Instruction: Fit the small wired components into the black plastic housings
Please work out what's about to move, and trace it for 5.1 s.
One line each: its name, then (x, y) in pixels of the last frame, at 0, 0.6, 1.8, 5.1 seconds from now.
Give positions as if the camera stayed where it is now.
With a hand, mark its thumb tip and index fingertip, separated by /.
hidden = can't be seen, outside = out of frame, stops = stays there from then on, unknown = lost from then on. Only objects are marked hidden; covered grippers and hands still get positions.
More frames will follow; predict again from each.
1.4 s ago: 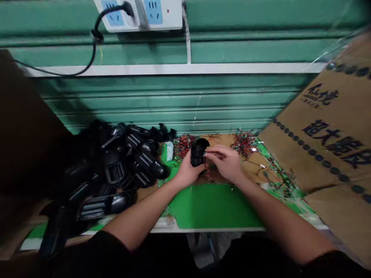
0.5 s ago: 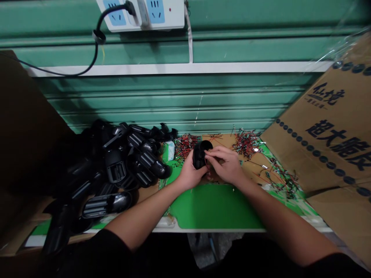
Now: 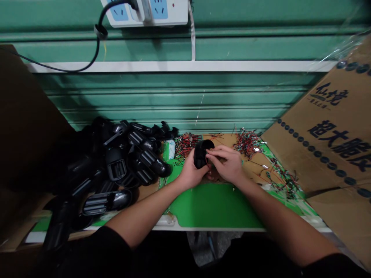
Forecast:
left hand: (213, 166)/(205, 152) (213, 167)/(205, 151) (206, 162)/(198, 151) (206, 153)/(202, 156)
right hand: (208, 156)/(205, 153) (208, 155)/(206, 154) (206, 160)/(210, 164) unknown

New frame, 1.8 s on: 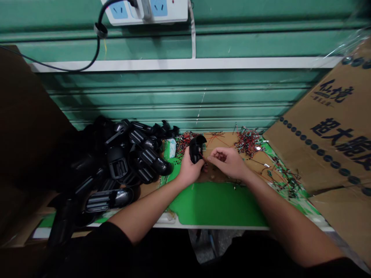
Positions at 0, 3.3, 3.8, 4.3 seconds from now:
black plastic housing: (197, 149) (200, 153) (204, 157) (193, 163)
small component with red and black wires: (204, 158) (205, 164) (206, 164) (193, 167)
left hand: (206, 161)/(199, 150) (207, 152)/(203, 155) (205, 157)/(202, 157) (186, 153)/(189, 155)

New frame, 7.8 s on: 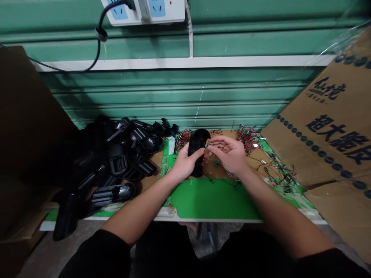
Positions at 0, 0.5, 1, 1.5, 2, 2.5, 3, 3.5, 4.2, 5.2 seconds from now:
black plastic housing: (197, 169) (197, 169) (197, 169) (197, 169) (197, 169) hidden hidden hidden (193, 161) (186, 173)
black plastic housing: (198, 144) (200, 144) (201, 146) (204, 148) (210, 143) (199, 155) (193, 159) (193, 159) (202, 150) (195, 162)
small component with red and black wires: (206, 154) (206, 154) (207, 154) (208, 159) (212, 154) (205, 159) (198, 163) (197, 164) hidden (196, 180)
left hand: (207, 149)/(201, 147) (212, 156)/(203, 147) (212, 157)/(204, 147) (211, 163)/(207, 151) (206, 158)/(207, 153) (193, 144)/(192, 146) (188, 149)/(184, 145) (178, 143)/(176, 145) (199, 150)/(196, 152) (194, 181)/(188, 169)
right hand: (208, 148)/(209, 142) (208, 147)/(206, 144) (207, 148)/(205, 146) (207, 150)/(207, 143) (211, 146)/(213, 138) (204, 151)/(207, 147) (199, 154)/(202, 149) (200, 152)/(203, 151) (197, 160)/(200, 151) (190, 175)/(188, 160)

